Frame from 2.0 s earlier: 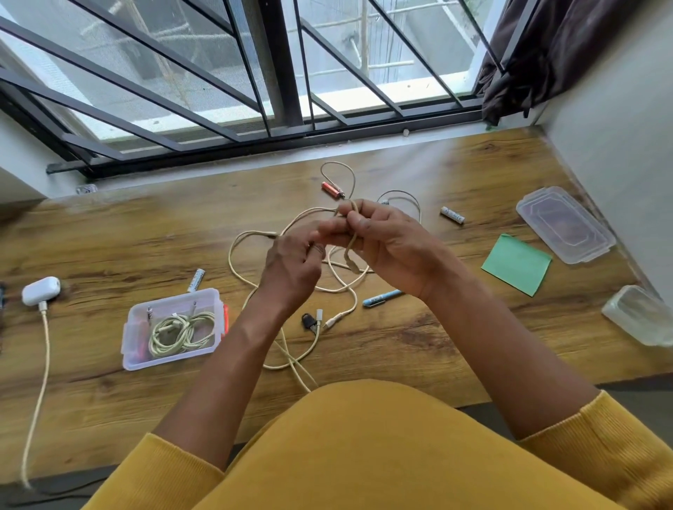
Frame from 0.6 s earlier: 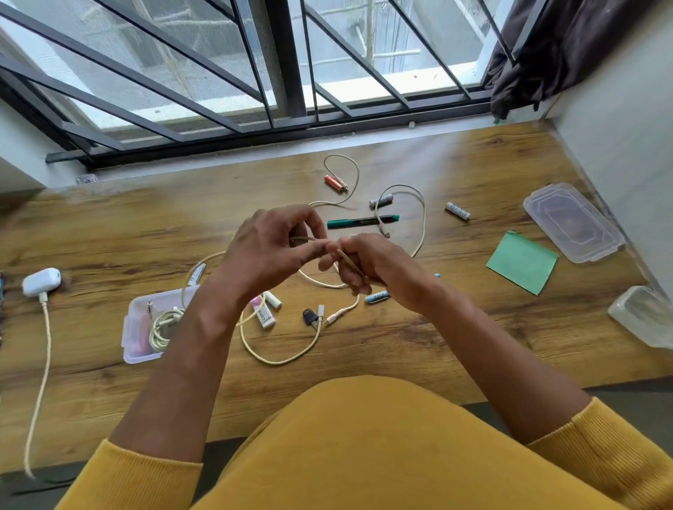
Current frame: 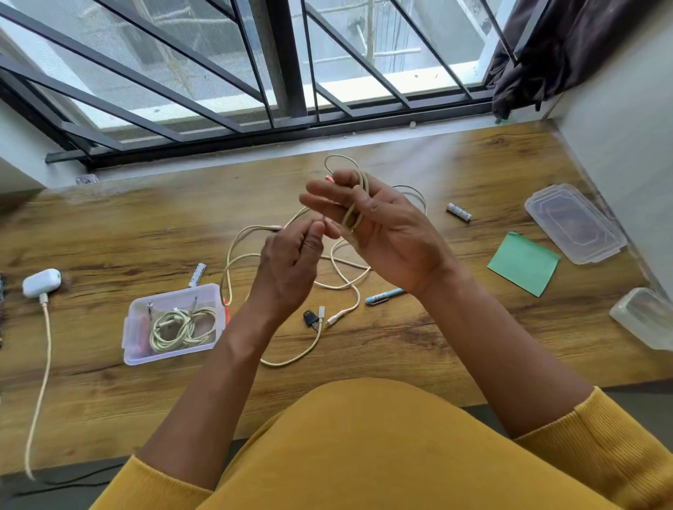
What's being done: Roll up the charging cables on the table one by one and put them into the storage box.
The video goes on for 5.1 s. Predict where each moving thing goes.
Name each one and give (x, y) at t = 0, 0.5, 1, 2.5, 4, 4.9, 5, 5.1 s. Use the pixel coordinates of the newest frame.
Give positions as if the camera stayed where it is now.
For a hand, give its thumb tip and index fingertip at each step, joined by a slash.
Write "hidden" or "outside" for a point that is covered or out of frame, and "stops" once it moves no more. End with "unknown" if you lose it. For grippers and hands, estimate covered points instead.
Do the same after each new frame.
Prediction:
beige charging cable: (352, 210) (363, 219) (336, 229) (360, 205) (351, 203) (345, 223) (337, 229) (331, 232)
left hand: (317, 224)/(332, 237) (366, 268)/(348, 285) (332, 240)/(323, 248) (355, 249)/(357, 262) (342, 238)/(353, 254) (344, 233)/(331, 249) (326, 219)/(311, 242) (312, 214)/(306, 235)
right hand: (351, 190)/(330, 181) (359, 188)/(349, 175) (332, 226)/(325, 241) (357, 188)/(341, 181) (350, 177)/(324, 165) (341, 231)/(328, 230) (340, 235)/(326, 241) (335, 230)/(321, 247)

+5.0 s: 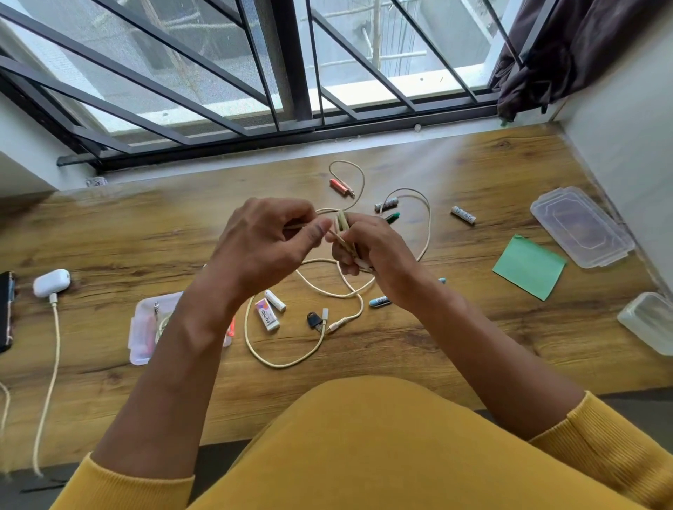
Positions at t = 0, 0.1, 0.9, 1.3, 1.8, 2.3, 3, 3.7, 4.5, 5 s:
beige charging cable: (341, 231) (335, 234) (324, 236) (318, 236) (311, 244) (312, 238) (314, 240) (310, 235) (324, 260) (330, 270)
left hand: (330, 222)/(315, 244) (316, 217)/(310, 237) (308, 198)/(312, 233) (300, 198)/(314, 232) (288, 204)/(291, 248) (282, 204)/(292, 245) (289, 215)/(310, 245) (282, 211)/(299, 237) (322, 242)/(315, 251) (322, 257)/(318, 266)
right hand: (344, 238)/(330, 243) (338, 233)/(324, 250) (327, 216)/(307, 237) (321, 214)/(305, 230) (319, 231)/(315, 220) (296, 264)/(304, 214) (299, 269)/(308, 214) (320, 229)/(320, 241) (327, 236)/(335, 261) (330, 235)/(334, 227)

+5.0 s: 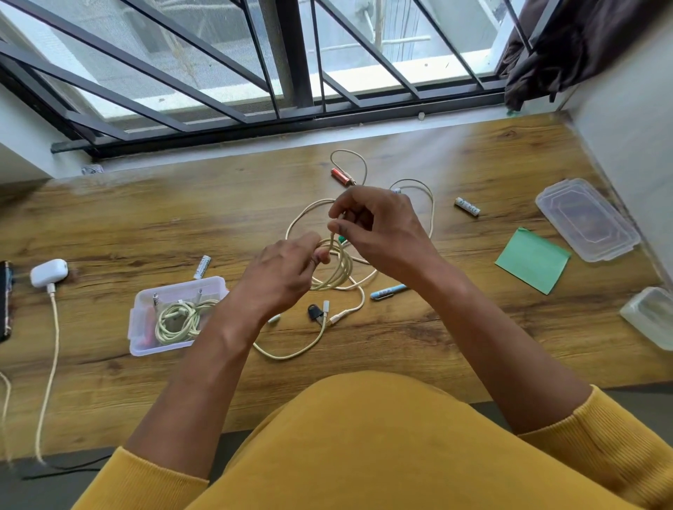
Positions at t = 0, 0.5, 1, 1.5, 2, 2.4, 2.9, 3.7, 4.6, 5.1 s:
beige charging cable: (331, 263) (352, 277) (340, 239) (328, 233) (338, 242) (345, 242) (339, 232) (328, 221) (295, 210) (290, 209)
left hand: (324, 249)/(319, 258) (350, 261)/(344, 269) (331, 216)/(326, 228) (310, 211)/(316, 223) (326, 216)/(329, 233) (332, 214)/(333, 230) (321, 213)/(326, 215) (305, 192)/(312, 219) (306, 210)/(320, 210) (323, 193)/(312, 207)
right hand: (332, 227)/(336, 219) (333, 207)/(345, 205) (353, 215)/(359, 225) (362, 201)/(362, 198) (338, 223)/(332, 218) (347, 227)/(343, 214) (342, 246)/(336, 202) (352, 210)/(338, 226) (326, 241)/(319, 244) (326, 226)/(323, 213)

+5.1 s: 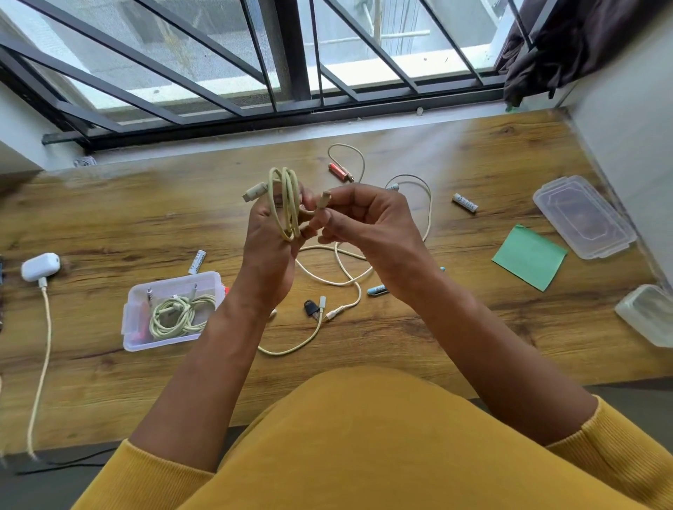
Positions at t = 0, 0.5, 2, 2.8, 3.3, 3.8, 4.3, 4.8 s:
beige charging cable: (286, 203) (311, 206) (313, 216) (305, 233) (242, 264) (172, 293) (188, 306) (197, 298)
left hand: (320, 187)/(309, 201) (305, 192)/(326, 201) (285, 188)/(298, 212) (269, 208)/(294, 223) (218, 255)/(223, 251) (144, 290)/(148, 291) (165, 305)/(162, 308) (177, 294)/(174, 296)
right hand: (323, 221)/(320, 208) (310, 227)/(314, 216) (327, 233)/(339, 221) (317, 233)/(320, 208) (260, 256)/(262, 240) (189, 285)/(189, 273) (190, 288)/(188, 284) (210, 275)/(203, 279)

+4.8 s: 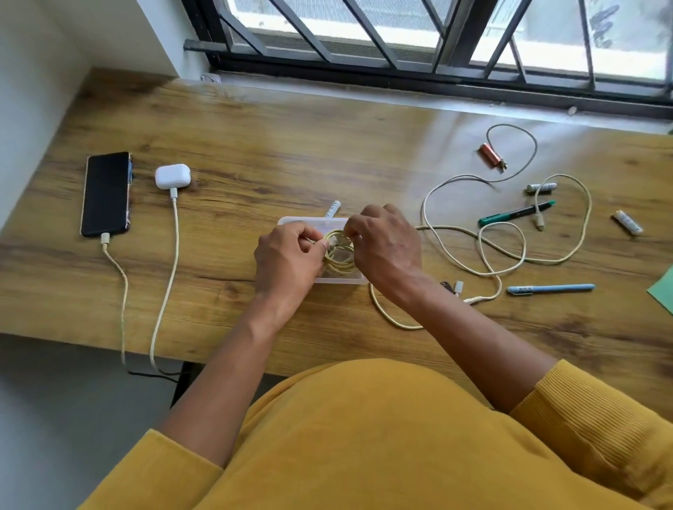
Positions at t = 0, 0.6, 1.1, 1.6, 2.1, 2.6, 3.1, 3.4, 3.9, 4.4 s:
beige charging cable: (387, 317) (387, 317) (387, 317) (387, 317) (387, 317) (383, 243) (391, 239) (461, 246) (516, 191) (534, 178)
left hand: (323, 241)/(322, 242) (329, 234)/(328, 232) (333, 244)/(329, 241) (323, 225)/(322, 218) (400, 232)/(404, 227) (463, 320)/(448, 308) (459, 306)/(452, 303) (491, 261)/(501, 261) (549, 178)/(539, 193) (540, 179)/(538, 180)
right hand: (360, 230)/(349, 232) (338, 250)/(348, 237) (338, 257)/(342, 239) (358, 240)/(362, 220) (431, 238)/(429, 226) (505, 271)/(500, 259) (516, 272)/(497, 259) (496, 257)/(480, 208) (589, 242)/(555, 226) (611, 176)/(562, 199)

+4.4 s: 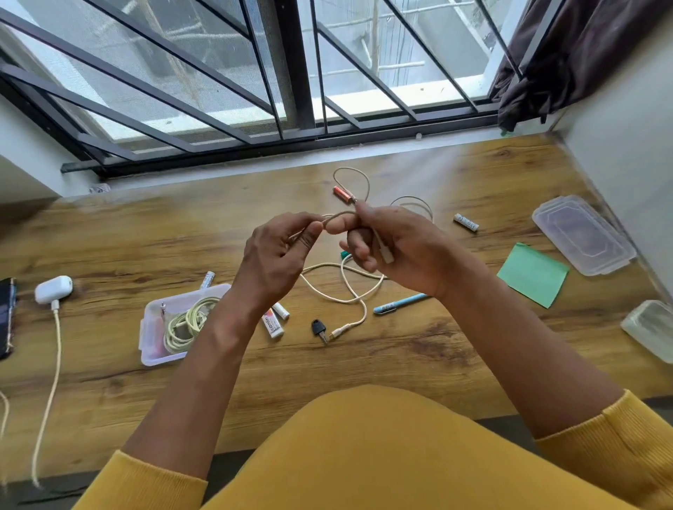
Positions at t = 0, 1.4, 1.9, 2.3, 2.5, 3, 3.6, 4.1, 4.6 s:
beige charging cable: (342, 215) (340, 232) (321, 244) (362, 200) (360, 202) (356, 192) (343, 236) (367, 173) (373, 170)
left hand: (316, 222)/(326, 221) (327, 249)/(337, 221) (318, 222)/(321, 227) (338, 233)/(346, 248) (351, 246)/(366, 246) (339, 215)/(349, 205) (326, 199)/(336, 189) (332, 192)/(348, 202) (366, 222)/(372, 229)
right hand: (358, 209)/(328, 236) (346, 226)/(332, 236) (326, 233)/(343, 271) (380, 164)/(353, 173) (378, 170)/(351, 165) (350, 199)/(339, 205) (339, 213)/(350, 259) (379, 139)/(347, 151) (364, 164)/(348, 173)

